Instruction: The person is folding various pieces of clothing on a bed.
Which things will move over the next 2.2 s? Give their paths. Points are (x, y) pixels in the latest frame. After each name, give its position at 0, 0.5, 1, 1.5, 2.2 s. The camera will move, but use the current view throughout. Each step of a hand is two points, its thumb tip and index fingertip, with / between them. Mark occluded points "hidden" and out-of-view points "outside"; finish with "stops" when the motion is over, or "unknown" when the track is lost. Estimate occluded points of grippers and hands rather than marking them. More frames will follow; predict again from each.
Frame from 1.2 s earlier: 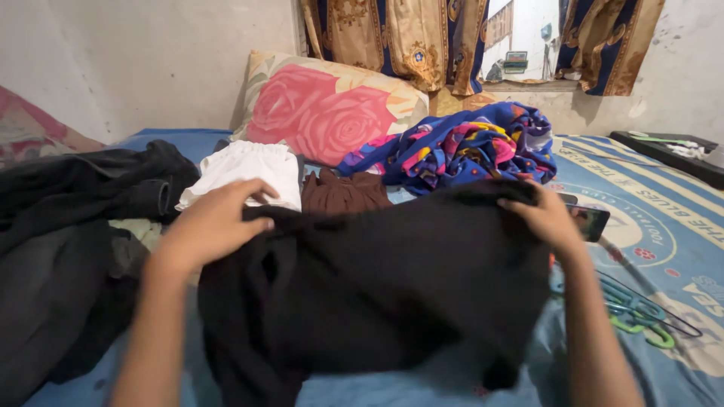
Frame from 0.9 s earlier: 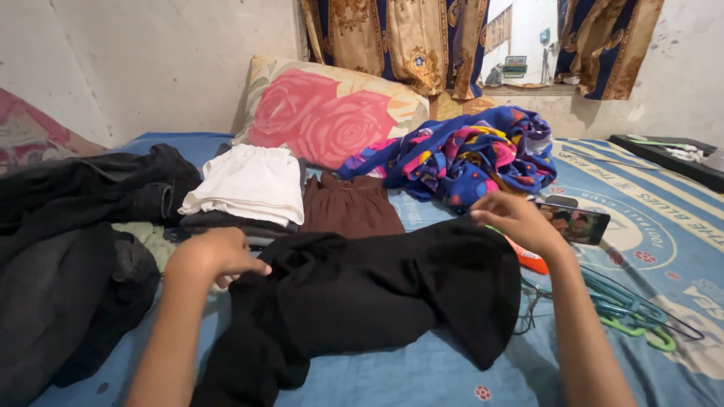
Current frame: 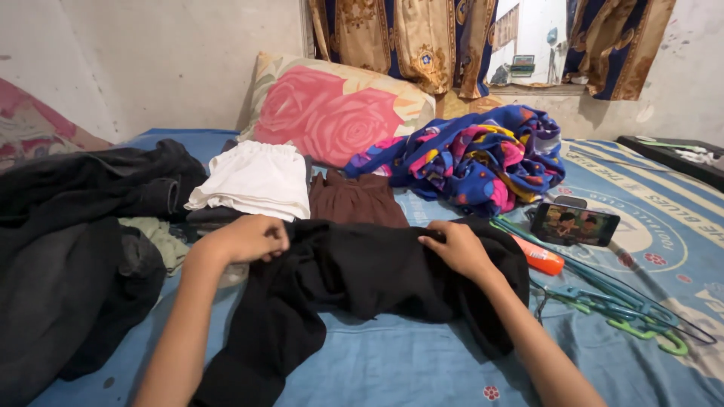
black long-sleeved top: (368, 277) (382, 273) (389, 274) (355, 224) (367, 221)
left hand: (281, 246)/(280, 249) (326, 269)/(314, 277) (358, 233)/(371, 217) (276, 188)/(262, 144) (248, 171)/(269, 207)
right hand: (420, 238)/(428, 231) (433, 217)/(432, 218) (448, 263)/(431, 174) (533, 199)/(517, 183) (533, 171)/(495, 179)

